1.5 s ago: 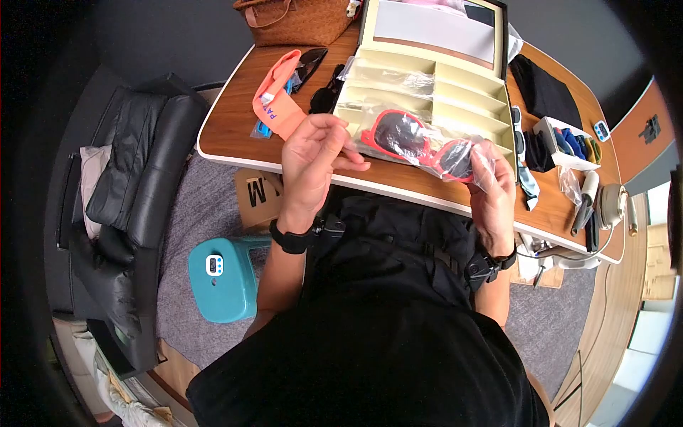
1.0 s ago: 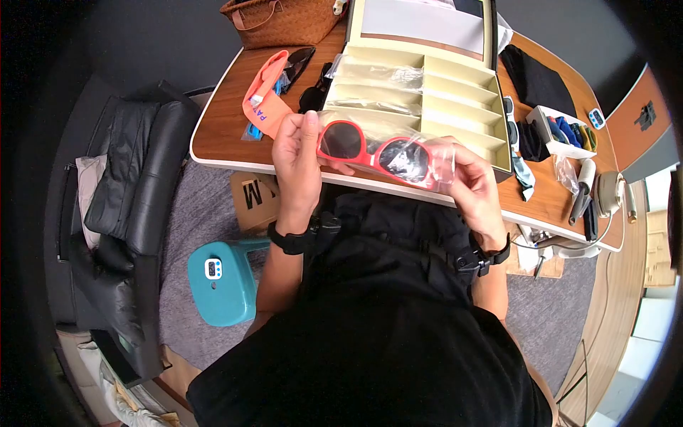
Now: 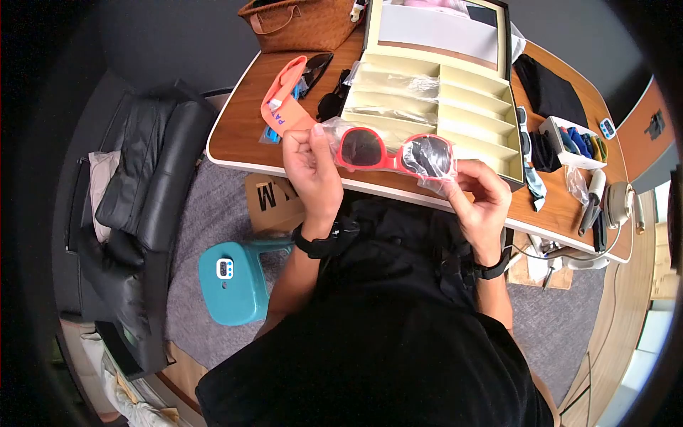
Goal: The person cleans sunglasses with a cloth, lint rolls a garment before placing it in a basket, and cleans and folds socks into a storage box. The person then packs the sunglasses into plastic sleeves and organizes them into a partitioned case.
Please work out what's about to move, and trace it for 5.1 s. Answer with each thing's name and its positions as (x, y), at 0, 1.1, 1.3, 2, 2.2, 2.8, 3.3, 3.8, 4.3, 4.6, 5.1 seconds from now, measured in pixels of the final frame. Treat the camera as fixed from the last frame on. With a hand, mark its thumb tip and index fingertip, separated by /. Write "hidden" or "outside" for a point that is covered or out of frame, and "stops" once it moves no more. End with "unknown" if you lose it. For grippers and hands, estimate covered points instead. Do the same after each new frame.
red sunglasses: (395, 155) (394, 163) (411, 190) (411, 173) (406, 162) (424, 173) (421, 200) (409, 201) (418, 206) (420, 204) (418, 167)
clear plastic sleeve: (388, 152) (325, 79) stops
light blue cleaning cloth: (536, 187) (536, 187) (536, 187) (536, 187) (536, 187) (534, 144) (470, 154) (435, 207) (457, 213) (446, 217) (517, 153)
left hand: (313, 129)/(317, 138) (389, 153)/(396, 177) (409, 183)/(417, 197) (400, 162)/(410, 151) (399, 157)/(405, 160) (417, 177)/(424, 179) (422, 208)/(421, 205) (417, 214)/(418, 205) (414, 221)/(421, 208) (421, 221)/(427, 209) (409, 182)/(411, 174)
right hand: (442, 179)/(447, 167) (422, 228)/(438, 223) (422, 203)/(427, 202) (553, 167)/(552, 169) (551, 168)/(557, 177) (537, 165)/(544, 164) (464, 174)/(481, 175) (434, 216)/(431, 192) (452, 217)/(456, 203) (439, 224)/(442, 209) (526, 151)/(517, 138)

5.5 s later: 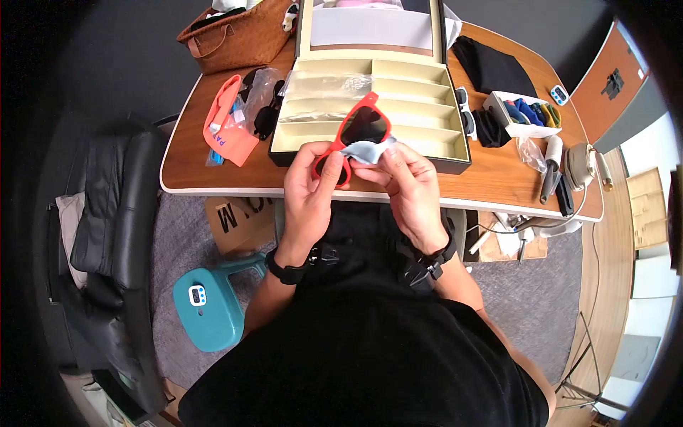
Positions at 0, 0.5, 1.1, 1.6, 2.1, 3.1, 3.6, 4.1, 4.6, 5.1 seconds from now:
red sunglasses: (350, 141) (352, 143) (371, 168) (364, 172) (358, 187) (356, 145) (341, 139) (351, 153) (357, 154) (328, 167)
light blue cleaning cloth: (368, 152) (369, 152) (394, 166) (412, 139) (375, 153) (340, 205) (352, 196) (363, 192) (380, 170) (398, 148)
left hand: (337, 155)/(341, 148) (339, 159)/(347, 161) (361, 181)/(365, 183) (359, 179)/(357, 181) (365, 185)/(360, 184) (318, 156)/(353, 146) (318, 154)/(344, 148) (330, 160)/(351, 160) (359, 174)/(355, 156) (318, 156)/(349, 168)
right hand: (388, 147)/(367, 141) (385, 155)/(371, 146) (393, 159)/(375, 159) (413, 153)/(414, 146) (386, 168)/(390, 152) (355, 214)/(351, 199) (370, 202)/(367, 191) (360, 207)/(349, 190) (356, 207)/(350, 194) (398, 169)/(393, 160)

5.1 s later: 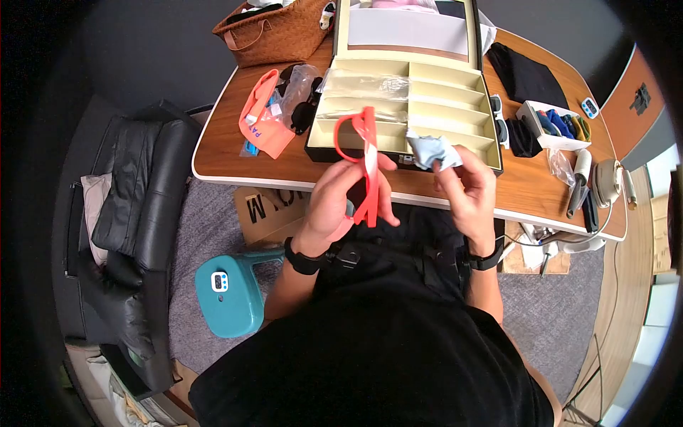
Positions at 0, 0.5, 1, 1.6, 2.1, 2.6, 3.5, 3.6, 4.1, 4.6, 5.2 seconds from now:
red sunglasses: (365, 165) (399, 203) (393, 190) (415, 195) (392, 178) (414, 210) (382, 201) (373, 196) (335, 208) (356, 222) (381, 199)
light blue cleaning cloth: (433, 152) (400, 179) (408, 185) (431, 173) (424, 183) (417, 194) (400, 213) (404, 216) (413, 179) (393, 201) (409, 198)
left hand: (356, 154)/(386, 167) (395, 191)/(412, 212) (388, 187)/(405, 199) (396, 180)/(398, 208) (369, 168)/(382, 190) (399, 187)/(390, 196) (355, 172)/(362, 187) (328, 160)/(344, 179) (272, 168)/(298, 185) (284, 243)/(365, 202) (380, 197)/(386, 174)
right hand: (433, 172)/(429, 163) (411, 186)/(397, 170) (420, 185)/(409, 169) (431, 166)/(418, 182) (414, 184)/(407, 197) (429, 170)/(401, 202) (393, 210)/(390, 217) (394, 212)/(391, 217) (413, 165)/(396, 182) (385, 194)/(383, 196) (392, 198)/(393, 194)

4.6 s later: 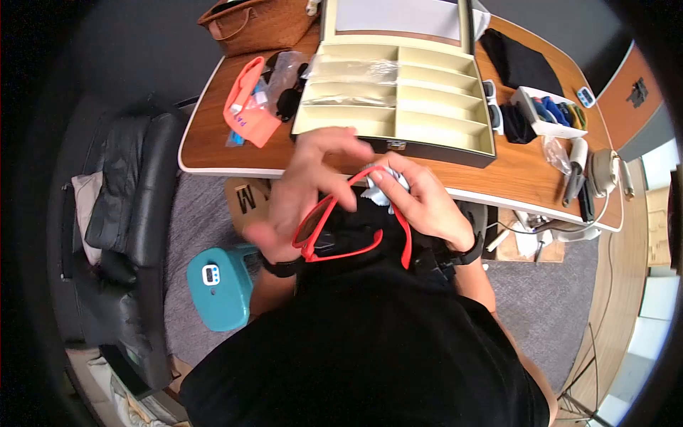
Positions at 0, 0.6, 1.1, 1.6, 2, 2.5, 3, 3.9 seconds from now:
red sunglasses: (341, 211) (368, 186) (372, 207) (234, 182) (296, 167) (349, 171) (350, 192) (414, 142)
light blue cleaning cloth: (382, 188) (398, 185) (382, 189) (484, 164) (534, 153) (537, 163) stops
left hand: (261, 237)/(350, 189) (367, 184)/(374, 160) (372, 211)/(366, 183) (207, 163)/(202, 166) (237, 142)/(256, 136) (319, 158)/(302, 136) (323, 150)/(333, 153) (269, 70)/(267, 70)
right hand: (372, 181)/(371, 183) (380, 185)/(380, 181) (386, 186)/(393, 220) (526, 133)/(511, 156) (524, 130)/(530, 126) (391, 163)/(382, 146) (386, 183)/(392, 178) (406, 170)/(412, 159)

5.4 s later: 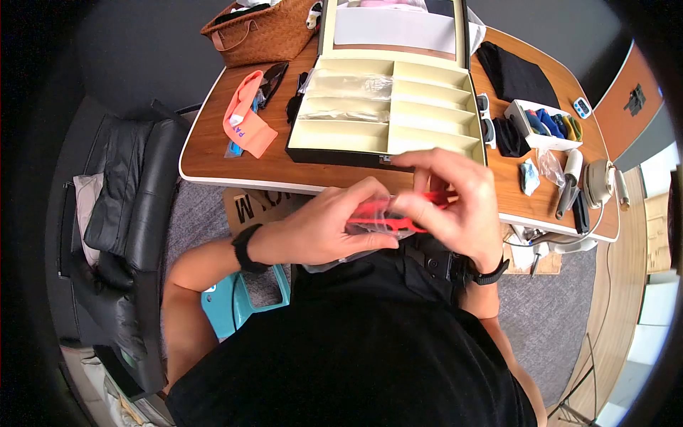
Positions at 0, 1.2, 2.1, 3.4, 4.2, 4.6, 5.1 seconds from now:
red sunglasses: (397, 212) (396, 181) (443, 142) (419, 144) hidden hidden hidden
clear plastic sleeve: (357, 226) (395, 184) (439, 141) (418, 143) hidden hidden hidden
blue sunglasses in plastic sleeve: (235, 146) (235, 146) hidden (244, 136) (331, 73) (357, 130) (335, 155)
coral fabric band with lettering: (248, 117) (248, 117) (248, 117) (256, 108) (265, 111) stops
left hand: (392, 246)/(389, 207) (396, 192)/(387, 143) (278, 112)/(272, 101) (258, 138)/(236, 127) (353, 131)/(324, 100) (369, 127)/(363, 88) (339, 106)/(348, 106)
right hand: (392, 207)/(401, 168) (384, 196)/(396, 165) (475, 145)/(474, 137) (463, 154)/(464, 143) (361, 98)/(375, 65) (369, 124)/(384, 114) (383, 112)/(390, 114)

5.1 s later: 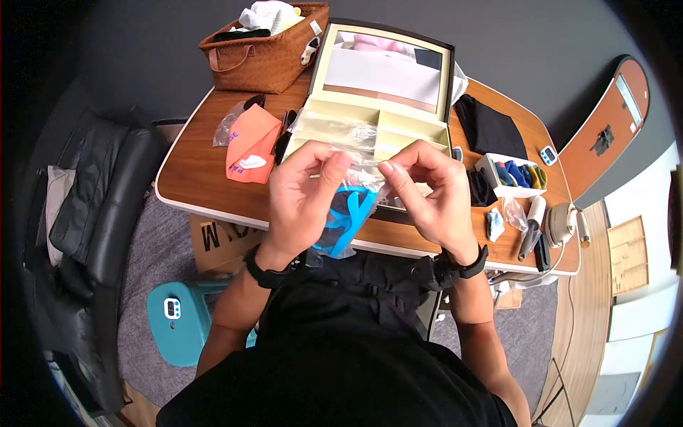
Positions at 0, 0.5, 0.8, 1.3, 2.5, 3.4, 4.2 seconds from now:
blue sunglasses in plastic sleeve: (346, 213) (354, 216) (337, 218) (312, 212) (307, 182) (328, 187) (326, 186)
black sunglasses: (285, 136) (285, 136) (285, 136) (285, 136) (285, 136) (285, 136) (261, 116)
left hand: (345, 163)/(351, 162) (355, 183)/(356, 183) (326, 179)/(328, 182) (260, 171)/(279, 182) (308, 196)/(297, 182) (228, 134)/(227, 119) (258, 106)/(266, 107)
right hand: (382, 172)/(387, 173) (370, 191)/(374, 186) (362, 203)/(372, 202) (322, 250)/(326, 218) (322, 182)/(326, 179) (370, 194)/(371, 182) (353, 181)/(357, 171)

